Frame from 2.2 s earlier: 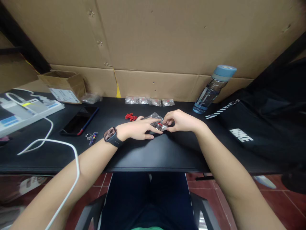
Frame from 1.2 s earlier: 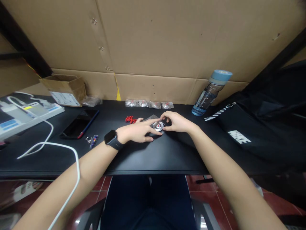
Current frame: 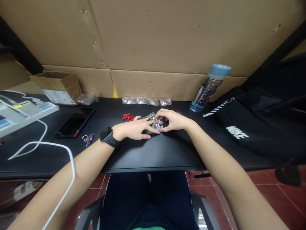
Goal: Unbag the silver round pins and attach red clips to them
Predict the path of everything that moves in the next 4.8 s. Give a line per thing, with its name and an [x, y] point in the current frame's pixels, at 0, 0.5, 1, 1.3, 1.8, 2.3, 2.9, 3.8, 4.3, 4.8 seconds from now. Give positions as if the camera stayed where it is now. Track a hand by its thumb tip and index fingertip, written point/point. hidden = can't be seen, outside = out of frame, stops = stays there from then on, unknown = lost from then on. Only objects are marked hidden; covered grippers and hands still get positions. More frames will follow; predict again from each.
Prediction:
silver round pin with red clip: [158, 125] [158, 124] [157, 123] [156, 122] [156, 121] [155, 120] [158, 116] [158, 117] [157, 116] [154, 115]
small clear plastic bag: [153, 119] [152, 119] [152, 119] [152, 118] [153, 117] [155, 115] [157, 112] [158, 115] [157, 114] [155, 115]
left hand: [149, 137]/[160, 134] [149, 137]/[160, 134] [149, 137]/[160, 133] [147, 138]/[159, 133] [152, 127]/[157, 125] [150, 130]/[155, 125] [155, 130]/[158, 121] [149, 122]/[157, 122] [152, 117]/[153, 118] [155, 121]/[153, 108]
right hand: [162, 131]/[155, 121] [161, 131]/[154, 122] [162, 129]/[154, 121] [158, 127]/[153, 119] [162, 125]/[160, 121] [160, 123]/[161, 122] [161, 118]/[161, 119] [167, 124]/[161, 116] [163, 120]/[158, 120] [161, 112]/[161, 112]

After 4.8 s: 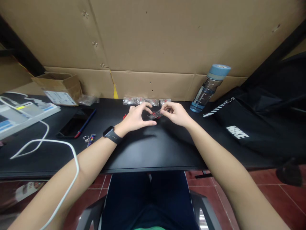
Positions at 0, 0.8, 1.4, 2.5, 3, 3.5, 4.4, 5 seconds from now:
left hand: [156, 121]/[153, 108] [149, 111]/[148, 105] [151, 118]/[153, 109] [148, 129]/[153, 114] [148, 121]/[147, 122] [149, 119]/[145, 124] [147, 120]/[152, 119] [150, 120]/[150, 118]
right hand: [161, 112]/[162, 112] [162, 110]/[162, 104] [162, 117]/[159, 107] [160, 128]/[155, 113] [159, 120]/[158, 121] [160, 117]/[161, 123] [161, 124]/[153, 118] [157, 117]/[155, 118]

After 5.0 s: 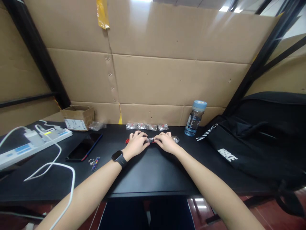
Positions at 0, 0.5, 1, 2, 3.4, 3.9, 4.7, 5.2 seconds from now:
silver round pin with red clip: [151, 139] [152, 137] [160, 134] hidden hidden hidden hidden hidden
small clear plastic bag: [151, 139] [152, 137] [159, 134] hidden hidden hidden hidden hidden
silver round pin: [175, 139] [175, 139] [175, 139] [175, 139] [170, 136] [162, 138] [153, 139] [154, 139]
small red clip: hidden hidden hidden hidden hidden [144, 142] [152, 139] [153, 140]
left hand: [149, 143]/[149, 142] [149, 139]/[148, 142] [144, 137]/[143, 138] [130, 134]/[134, 133] [139, 137]/[138, 139] [146, 144]/[143, 142] [152, 140]/[150, 141] [152, 139]/[152, 140]
right hand: [155, 140]/[153, 141] [154, 143]/[152, 133] [160, 138]/[159, 131] [169, 137]/[166, 131] [169, 142]/[167, 135] [162, 146]/[159, 136] [155, 146]/[153, 134] [155, 147]/[153, 135]

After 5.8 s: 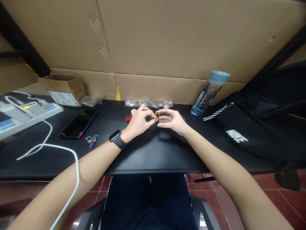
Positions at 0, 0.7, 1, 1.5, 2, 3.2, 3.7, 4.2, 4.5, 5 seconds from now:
left hand: [157, 120]/[155, 120] [157, 118]/[157, 119] [157, 118]/[156, 119] [155, 117]/[156, 120] stops

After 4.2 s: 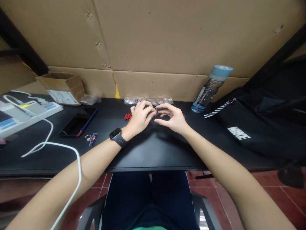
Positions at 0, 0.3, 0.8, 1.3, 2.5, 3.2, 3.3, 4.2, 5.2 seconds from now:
small red clip: [155, 112] [155, 112] [154, 112] hidden hidden [156, 117] [157, 116] [153, 115] [160, 116]
left hand: [154, 112]/[155, 114] [154, 113]/[155, 114] [154, 113]/[155, 114] [155, 114]/[155, 115] [155, 119]/[155, 120] [157, 117]/[156, 120] [157, 115]/[157, 116] [158, 120]/[159, 111] [157, 124]/[159, 115]
right hand: [156, 122]/[157, 108] [156, 122]/[157, 108] [156, 121]/[157, 108] [156, 120]/[157, 110] [155, 127]/[156, 110] [155, 126]/[154, 109] [155, 124]/[155, 108] [158, 113]/[156, 115] [163, 116]/[163, 116]

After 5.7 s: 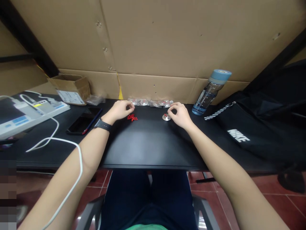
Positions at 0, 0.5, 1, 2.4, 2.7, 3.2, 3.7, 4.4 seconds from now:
silver round pin: hidden [181, 116] [180, 117] [161, 113] [160, 114] [160, 113] [158, 114] [157, 114]
small red clip: hidden [135, 120] [142, 114] [158, 113] [157, 114] [156, 115] [156, 114] [158, 114]
left hand: [133, 110]/[134, 110] [135, 120]/[134, 120] [143, 114]/[141, 115] [158, 114]/[158, 114] [158, 114]/[158, 113] [157, 114]/[157, 116] [155, 114]/[155, 116] [159, 113]/[157, 116]
right hand: [168, 112]/[168, 113] [182, 121]/[180, 113] [180, 121]/[180, 116] [160, 122]/[159, 108] [161, 122]/[160, 107] [160, 123]/[160, 107] [157, 122]/[159, 109] [156, 122]/[157, 109]

